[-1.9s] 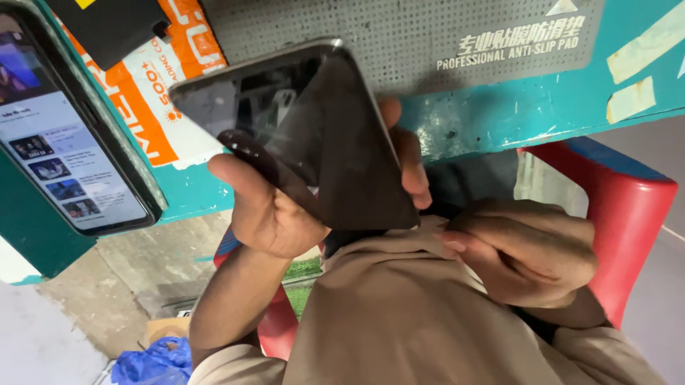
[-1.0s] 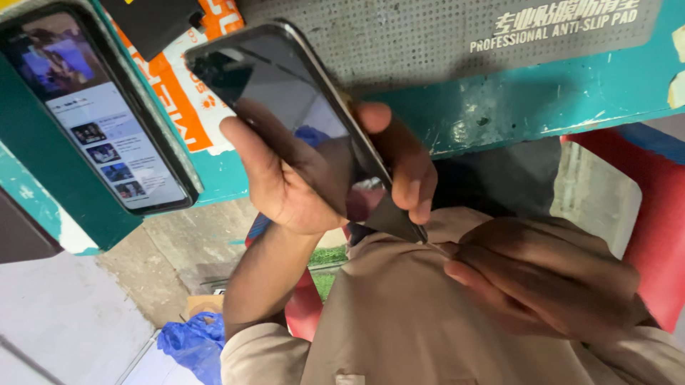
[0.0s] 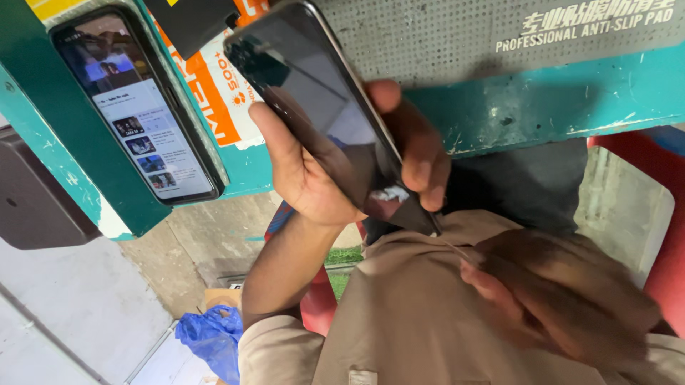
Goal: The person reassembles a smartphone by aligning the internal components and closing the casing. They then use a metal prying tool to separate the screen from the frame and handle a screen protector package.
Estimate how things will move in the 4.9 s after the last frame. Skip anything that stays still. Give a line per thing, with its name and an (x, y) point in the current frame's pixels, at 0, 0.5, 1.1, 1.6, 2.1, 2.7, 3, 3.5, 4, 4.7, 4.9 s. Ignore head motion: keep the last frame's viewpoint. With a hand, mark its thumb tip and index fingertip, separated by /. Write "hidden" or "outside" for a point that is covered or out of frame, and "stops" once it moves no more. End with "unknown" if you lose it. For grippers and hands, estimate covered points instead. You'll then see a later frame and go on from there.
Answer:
black smartphone: (330, 115) (327, 121) (327, 123) (339, 107) (347, 103) (353, 101) (354, 106) (354, 105) (347, 88) (356, 87) (359, 85)
thin metal prying blade: (453, 247) (456, 249) (460, 233) (462, 226) outside outside outside outside outside outside outside
black and yellow 6D screen protector package: hidden hidden hidden hidden outside outside outside outside outside (537, 47) (537, 47)
left hand: (243, 114)/(386, 86) (239, 119)/(388, 93) (235, 126)/(403, 97) (247, 104)/(413, 81) (254, 94)/(399, 72) (255, 86)/(403, 70) (258, 87)/(406, 74) (264, 86)/(405, 65) (245, 72)/(384, 25) (248, 82)/(395, 40) (243, 76)/(400, 39)
right hand: (470, 271)/(485, 254) (469, 262)/(493, 252) (482, 270)/(493, 255) (487, 236)/(492, 226) outside outside outside outside outside outside outside

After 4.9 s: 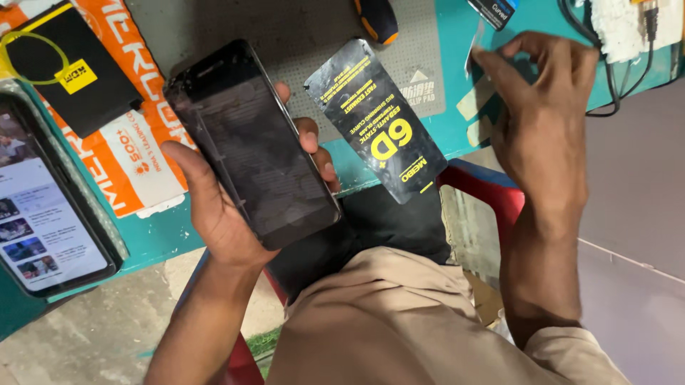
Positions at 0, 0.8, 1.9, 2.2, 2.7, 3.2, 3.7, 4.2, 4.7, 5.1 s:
black smartphone: (255, 144) (249, 141) (246, 142) (254, 146) (257, 157) (258, 161) (252, 162) (259, 160) (264, 164) (269, 168)
thin metal prying blade: (474, 45) (474, 86) (470, 145) (423, 219) (392, 212) (390, 201) (373, 196) stops
left hand: (154, 145)/(279, 112) (156, 141)/(282, 110) (153, 140)/(280, 112) (162, 146)/(273, 111) (167, 150)/(271, 126) (167, 153)/(275, 139) (167, 154)/(276, 147) (183, 144)/(269, 138) (186, 145)/(267, 139) (192, 138)/(272, 143)
right hand: (508, 110)/(482, 63) (496, 119)/(492, 93) (497, 147)/(498, 143) (441, 214)/(449, 212) (407, 236)/(389, 235) (399, 225)/(384, 219) (391, 209)/(360, 206) (378, 217)/(361, 217) (380, 219)/(364, 219) (390, 223)/(354, 209)

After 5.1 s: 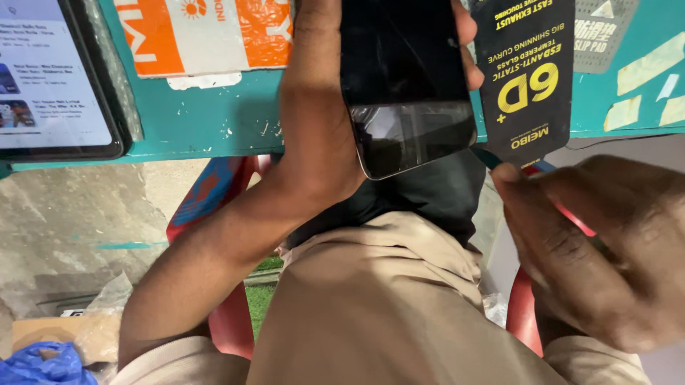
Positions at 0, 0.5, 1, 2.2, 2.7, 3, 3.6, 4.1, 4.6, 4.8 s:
black smartphone: (407, 70) (403, 72) (401, 69) (366, 169) (401, 81) (424, 47) (382, 41) outside (376, 14) (377, 6)
thin metal prying blade: (486, 158) (487, 156) (483, 162) (455, 247) (513, 198) (532, 181) (520, 157) (533, 166) (507, 223) (506, 225)
black and yellow 6D screen protector package: (524, 64) (524, 64) (524, 64) (465, 124) (669, 27) outside hidden outside outside outside
left hand: outside/(425, 32) outside/(416, 39) outside/(416, 35) (296, 134)/(399, 107) (279, 15)/outside outside outside outside outside outside
right hand: (527, 203)/(504, 171) (494, 168)/(494, 176) (485, 175)/(487, 188) (460, 174)/(527, 100) (620, 72)/(652, 32) (636, 39)/outside unknown

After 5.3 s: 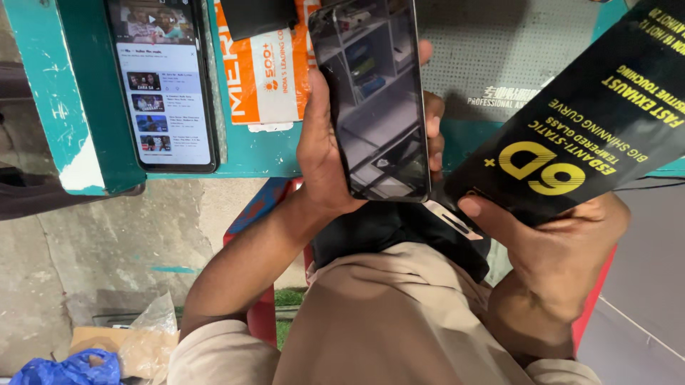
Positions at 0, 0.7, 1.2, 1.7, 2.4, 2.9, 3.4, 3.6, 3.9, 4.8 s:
black smartphone: (372, 98) (384, 103) (395, 99) (397, 98) (390, 85) (380, 93) (388, 113) (423, 110) (435, 105) (424, 91)
thin metal prying blade: (453, 220) (464, 210) (467, 205) (475, 191) (490, 169) (491, 165) outside outside outside outside
black and yellow 6D screen protector package: (578, 123) (581, 139) (586, 135) (590, 102) (578, 30) (583, 50) (583, 50) (583, 50) (645, 80) (589, 61)
left hand: (304, 72)/(420, 61) (322, 93)/(428, 90) (354, 80)/(445, 79) (366, 71)/(441, 75) (359, 61)/(425, 53) (335, 66)/(408, 45) (346, 88)/(411, 72) (374, 80)/(444, 73) (400, 70)/(478, 66) (370, 56)/(450, 60)
right hand: (464, 200)/(496, 172) (456, 202)/(494, 175) (459, 187)/(492, 166) (459, 165)/(490, 145) (466, 131)/(476, 114) (497, 157)/(495, 162) outside outside (552, 139)/(527, 139) (461, 110)/(468, 102)

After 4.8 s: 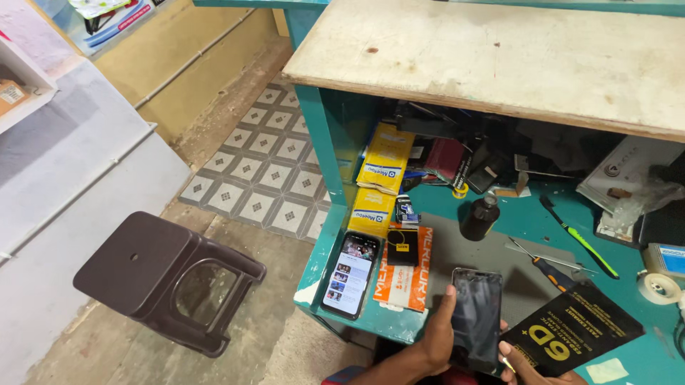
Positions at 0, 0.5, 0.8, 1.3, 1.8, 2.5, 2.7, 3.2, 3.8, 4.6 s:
black smartphone: (476, 319) (475, 324) (476, 327) (474, 329) (472, 317) (478, 323) (483, 327) (490, 333) (506, 346) (513, 354)
black and yellow 6D screen protector package: (570, 329) (564, 317) (571, 302) (577, 298) (592, 293) (622, 297) (634, 298) (657, 302) (661, 280) (608, 292)
left hand: (447, 288)/(493, 307) (449, 295)/(490, 313) (453, 296)/(495, 323) (447, 294)/(495, 327) (443, 286)/(497, 324) (451, 290)/(506, 336) (455, 291)/(508, 340) (464, 297)/(513, 342) (490, 312)/(522, 359) (504, 321)/(524, 373)
right hand: (502, 348)/(508, 345) (501, 339)/(508, 343) (511, 325)/(515, 330) (510, 328)/(513, 339) (514, 327)/(517, 334) (523, 323)/(527, 331) (527, 322)/(529, 334) (538, 316)/(539, 328) (555, 323)/(569, 326) (543, 323)/(554, 308)

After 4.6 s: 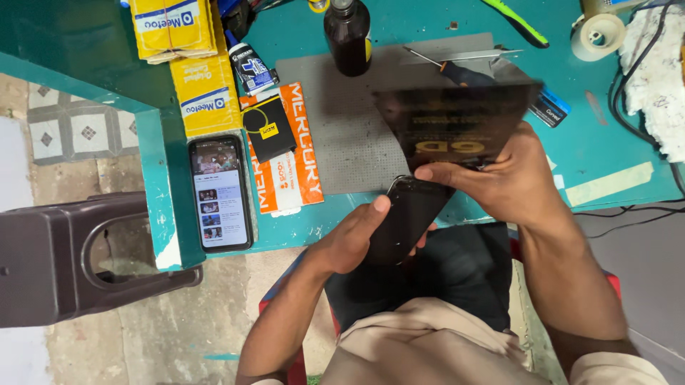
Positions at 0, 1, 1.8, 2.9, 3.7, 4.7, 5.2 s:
black smartphone: (405, 221) (413, 219) (391, 155) (348, 142) (358, 151) (367, 158) (373, 159)
black and yellow 6D screen protector package: (455, 123) (390, 194) (544, 42) (486, 153) (500, 149) (508, 131) (512, 121)
left hand: (380, 195)/(425, 229) (416, 196)/(428, 203) (288, 130)/(371, 123) (287, 101)/(368, 104) (306, 103)/(380, 116) (317, 109)/(397, 137) (325, 112)/(406, 140)
right hand: (425, 173)/(432, 149) (443, 178)/(428, 167) (464, 132)/(473, 115) (409, 194)/(423, 186) (412, 182)/(418, 179) (418, 172)/(423, 170) (423, 163)/(428, 164)

